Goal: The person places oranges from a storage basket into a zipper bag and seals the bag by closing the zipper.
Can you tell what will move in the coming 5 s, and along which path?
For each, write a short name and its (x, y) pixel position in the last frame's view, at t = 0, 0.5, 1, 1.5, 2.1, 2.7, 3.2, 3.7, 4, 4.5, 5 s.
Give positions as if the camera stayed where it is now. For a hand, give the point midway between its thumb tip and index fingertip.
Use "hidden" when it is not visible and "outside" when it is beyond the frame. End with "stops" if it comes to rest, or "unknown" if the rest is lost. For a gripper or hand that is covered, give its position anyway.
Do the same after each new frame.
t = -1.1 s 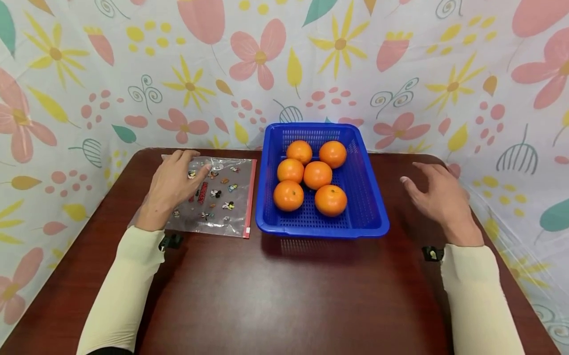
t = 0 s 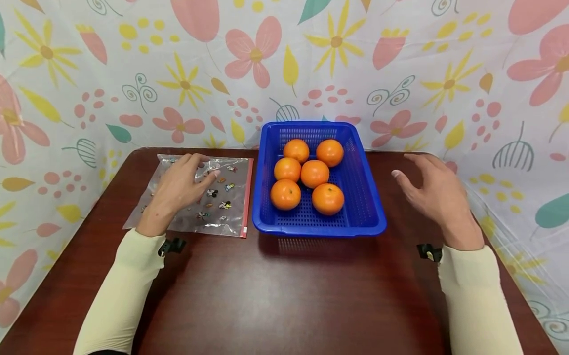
left hand: (221, 168) (227, 171) (237, 178) (246, 184) (254, 191) (255, 196) (254, 202) (248, 208) (247, 207) (246, 207) (239, 202)
right hand: (410, 165) (407, 165) (405, 165) (400, 167) (390, 169) (387, 170) (380, 175) (371, 177) (367, 180) (360, 183) (357, 184)

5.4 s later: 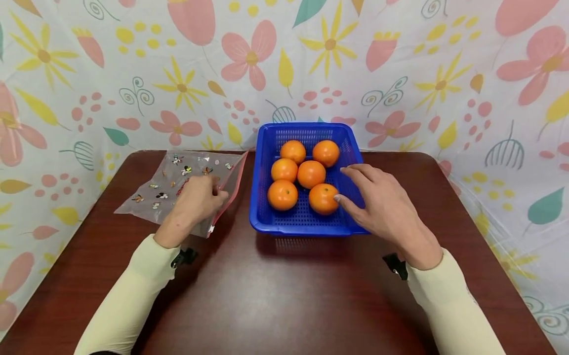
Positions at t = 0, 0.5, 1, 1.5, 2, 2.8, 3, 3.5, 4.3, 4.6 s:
clear printed zipper bag with red zip: (185, 189) (187, 192) (193, 195) (205, 199) (212, 203) (220, 203) (222, 203) (230, 202) (247, 202) (247, 203)
left hand: (225, 196) (222, 191) (227, 190) (237, 195) (245, 196) (255, 196) (257, 195) (262, 190) (276, 185) (274, 187)
right hand: (348, 185) (346, 186) (343, 188) (342, 190) (337, 191) (321, 187) (315, 185) (309, 173) (292, 165) (289, 170)

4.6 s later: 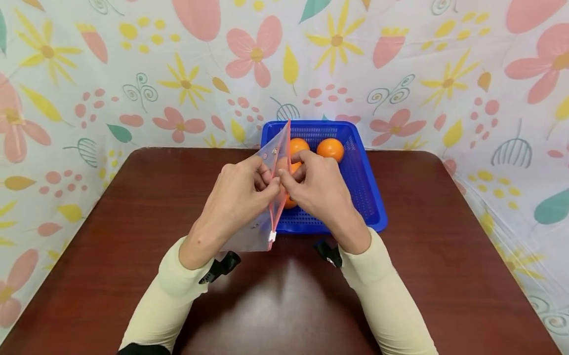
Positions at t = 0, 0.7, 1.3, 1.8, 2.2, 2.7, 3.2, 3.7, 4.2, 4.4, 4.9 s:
clear printed zipper bag with red zip: (253, 201) (258, 203) (250, 197) (249, 183) (249, 181) (252, 181) (252, 182) (248, 186) (244, 193) (244, 193) (239, 195)
left hand: (280, 185) (271, 186) (253, 179) (229, 172) (211, 169) (203, 166) (206, 169) (223, 172) (231, 176) (234, 175) (237, 174)
right hand: (295, 168) (304, 174) (310, 169) (319, 166) (326, 166) (336, 166) (335, 168) (317, 171) (310, 176) stops

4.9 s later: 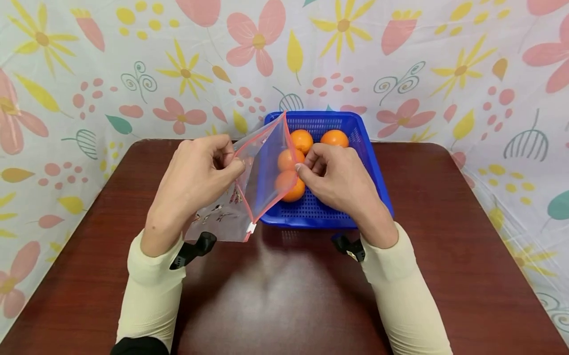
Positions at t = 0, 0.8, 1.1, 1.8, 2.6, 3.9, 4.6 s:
right hand: (313, 169) (327, 160) (327, 159) (333, 156) (351, 139) (333, 162) (336, 184)

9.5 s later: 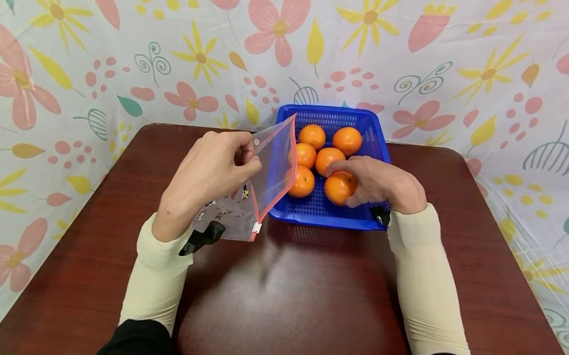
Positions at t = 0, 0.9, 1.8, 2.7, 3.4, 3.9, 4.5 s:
orange: (340, 188) (343, 177) (343, 168) (336, 157) (320, 151) (301, 155) (289, 159)
left hand: (255, 163) (257, 163) (259, 163) (263, 164) (265, 164) (267, 163) (262, 154)
right hand: (348, 189) (350, 179) (348, 172) (343, 159) (328, 155) (309, 158) (294, 162)

